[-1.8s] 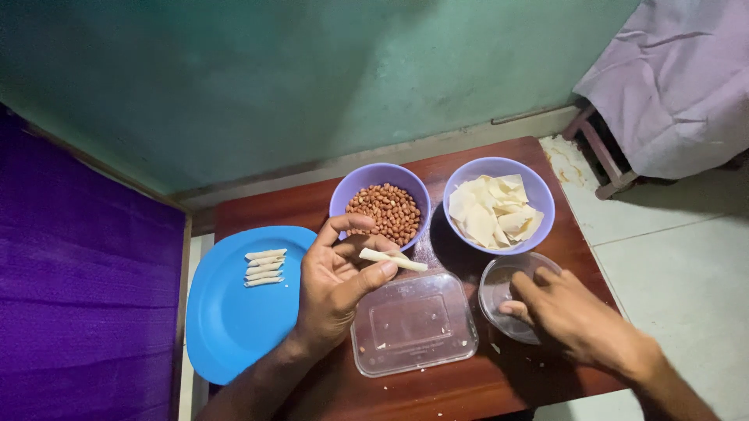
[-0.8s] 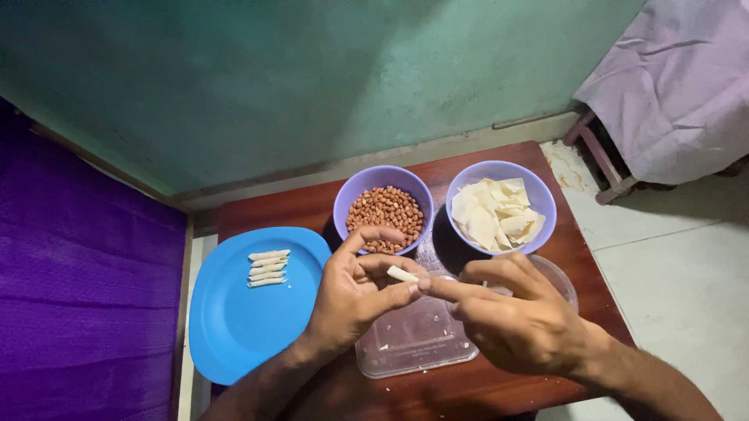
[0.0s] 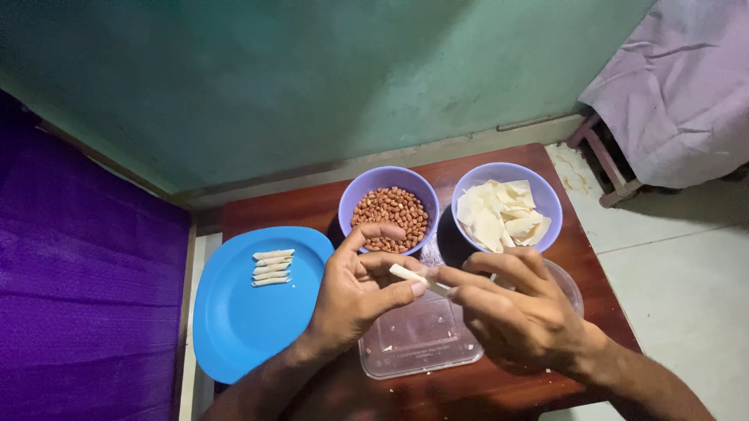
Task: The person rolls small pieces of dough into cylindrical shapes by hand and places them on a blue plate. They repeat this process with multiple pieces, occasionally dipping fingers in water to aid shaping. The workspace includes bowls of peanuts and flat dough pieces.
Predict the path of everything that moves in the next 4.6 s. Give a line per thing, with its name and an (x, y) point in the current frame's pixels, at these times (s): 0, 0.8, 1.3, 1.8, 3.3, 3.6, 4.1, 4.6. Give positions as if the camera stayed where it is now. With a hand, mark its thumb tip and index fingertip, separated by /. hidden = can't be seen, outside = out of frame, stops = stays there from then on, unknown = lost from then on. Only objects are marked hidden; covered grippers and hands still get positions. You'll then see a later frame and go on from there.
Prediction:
small rolled dough wrapper: (420, 280) (417, 273) (419, 275) (424, 283) (414, 292) (414, 290) (409, 292) (408, 285)
left hand: (424, 287)/(404, 240) (419, 283)/(396, 246) (421, 283)/(393, 250) (423, 290)/(397, 250) (411, 299)/(388, 255) (411, 300)/(386, 257) (413, 304)/(392, 258) (409, 297)/(379, 256)
right hand: (472, 305)/(462, 294) (435, 293)/(468, 246) (434, 289)/(471, 253) (427, 306)/(465, 279) (467, 318)/(421, 276) (423, 300)/(477, 319) (476, 341)/(426, 283) (425, 306)/(502, 316)

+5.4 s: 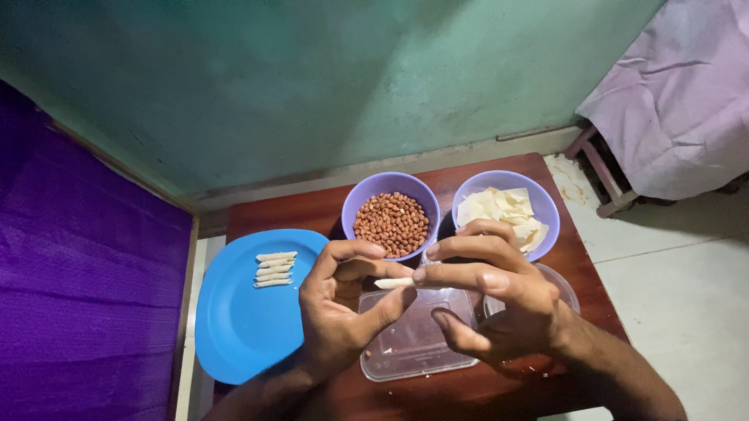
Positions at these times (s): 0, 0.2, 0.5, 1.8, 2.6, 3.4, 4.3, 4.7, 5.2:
small rolled dough wrapper: (406, 283) (403, 284) (406, 283) (407, 290) (406, 279) (400, 269) (397, 270) (404, 276) (407, 282)
left hand: (410, 296)/(378, 259) (410, 296)/(379, 260) (410, 297)/(377, 260) (416, 304)/(390, 267) (404, 290)/(382, 248) (398, 281)/(371, 241) (402, 281)/(375, 248) (411, 291)/(377, 254) (409, 295)/(387, 262)
right hand: (435, 307)/(445, 274) (429, 311)/(452, 278) (442, 315)/(494, 274) (425, 288)/(474, 238) (437, 324)/(450, 288) (414, 300)/(445, 222) (422, 275)/(449, 239) (423, 274)/(448, 239) (422, 287)/(451, 238)

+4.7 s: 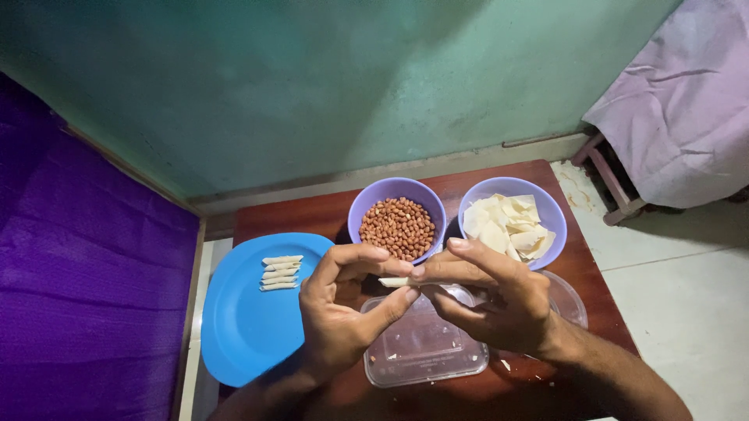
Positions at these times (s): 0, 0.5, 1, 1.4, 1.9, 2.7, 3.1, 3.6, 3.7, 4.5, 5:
small rolled dough wrapper: (411, 282) (414, 287) (427, 294) (423, 303) (428, 292) (427, 296) (427, 292) (427, 289) (426, 289) (408, 294) (403, 303)
left hand: (417, 297)/(384, 260) (415, 300)/(394, 268) (416, 293)/(418, 297) (426, 313)/(402, 298) (413, 298)/(400, 306) (409, 314)/(395, 319) (407, 320)/(400, 320) (414, 306)/(400, 306) (413, 307)/(402, 308) (415, 298)/(388, 293) (416, 299)/(398, 294)
right hand: (429, 280)/(455, 246) (428, 293)/(458, 245) (431, 306)/(457, 236) (434, 311)/(482, 244) (438, 306)/(487, 243) (428, 318)/(441, 228) (428, 308)/(447, 231) (430, 303)/(457, 226) (429, 303)/(455, 227) (427, 303)/(445, 239) (423, 308)/(447, 248)

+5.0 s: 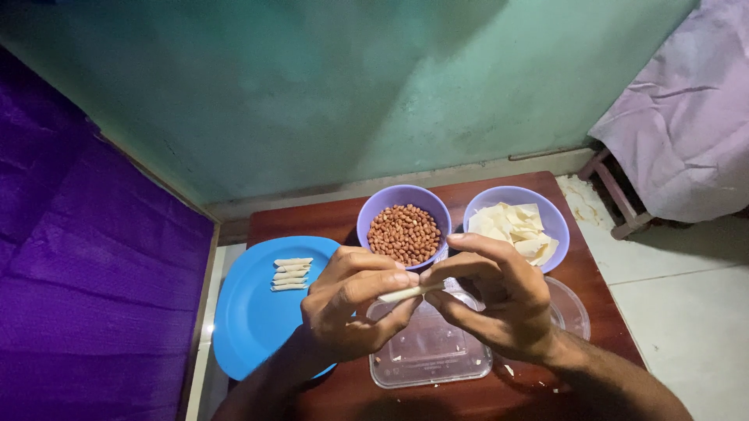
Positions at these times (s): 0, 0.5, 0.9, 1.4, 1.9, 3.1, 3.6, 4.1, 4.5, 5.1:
small rolled dough wrapper: (411, 292) (408, 291) (352, 272) hidden hidden hidden hidden hidden hidden hidden
left hand: (423, 290)/(406, 281) (417, 288)/(401, 283) (348, 280)/(342, 273) (275, 302)/(268, 299) (272, 294)/(276, 297) (289, 298)/(287, 297) (283, 295)/(287, 291) (283, 289)/(281, 295) (280, 291)/(280, 289) (281, 290)/(278, 295)
right hand: (429, 300)/(453, 241) (430, 299)/(447, 237) (427, 288)/(433, 230) (388, 310)/(376, 276) (375, 359)/(359, 335) (378, 360)/(362, 337) stops

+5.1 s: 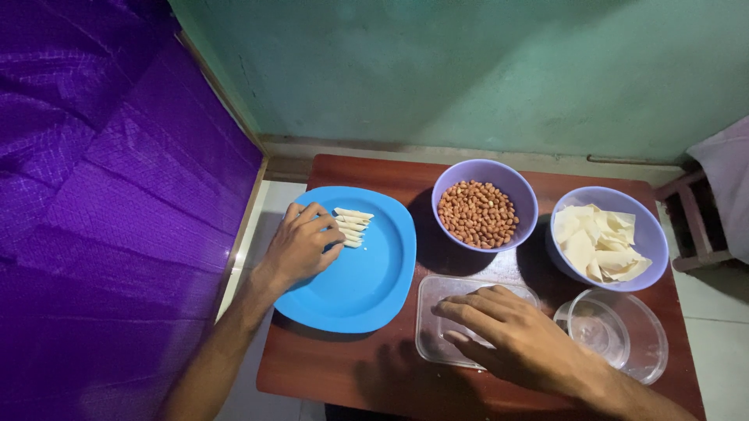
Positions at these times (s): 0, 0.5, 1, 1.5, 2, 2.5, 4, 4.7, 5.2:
small rolled dough wrapper: hidden hidden (445, 269) (508, 274) (513, 265) (522, 265) (519, 260) stops
left hand: (340, 239)/(337, 243) (342, 244)/(339, 242) (435, 275)/(457, 277) (499, 277)/(506, 270) (513, 275)/(515, 264) (520, 289)/(514, 261) (507, 266)/(510, 227) (519, 273)/(517, 234) (523, 269)/(520, 235)
right hand: (449, 339)/(438, 312) (447, 339)/(438, 310) (485, 303)/(487, 278) (515, 278)/(513, 261) (519, 279)/(521, 235) (544, 270)/(547, 279) (545, 259)/(543, 280) (537, 270)/(542, 277) (527, 271)/(533, 273)

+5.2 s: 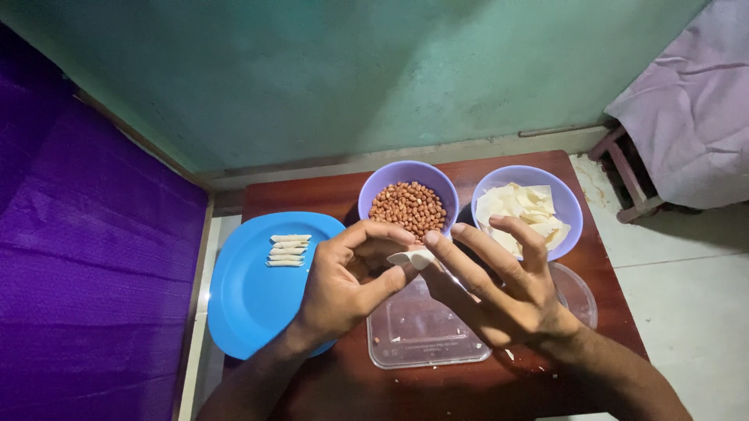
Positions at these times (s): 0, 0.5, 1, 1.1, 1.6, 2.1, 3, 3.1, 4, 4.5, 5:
small rolled dough wrapper: (413, 258) (414, 258) (414, 261) (412, 262) (411, 261) (409, 258) (413, 271) (413, 271) (415, 270) (413, 278) (407, 273)
left hand: (420, 268)/(414, 236) (422, 264)/(416, 241) (417, 262)/(425, 246) (425, 277)/(425, 248) (418, 269)/(425, 246) (414, 266)/(424, 251) (420, 283)/(423, 262) (424, 283)/(425, 262) (424, 274)/(425, 260) (416, 281)/(421, 270) (422, 280)/(428, 265)
right hand: (417, 272)/(424, 272) (423, 272)/(428, 275) (431, 266)/(428, 271) (427, 265)/(428, 272) (431, 262)/(428, 265) (433, 261)/(425, 261) (433, 265)/(430, 267) (435, 265)/(430, 268) (446, 269)/(439, 279) (437, 281)/(431, 272) (432, 272)/(429, 270)

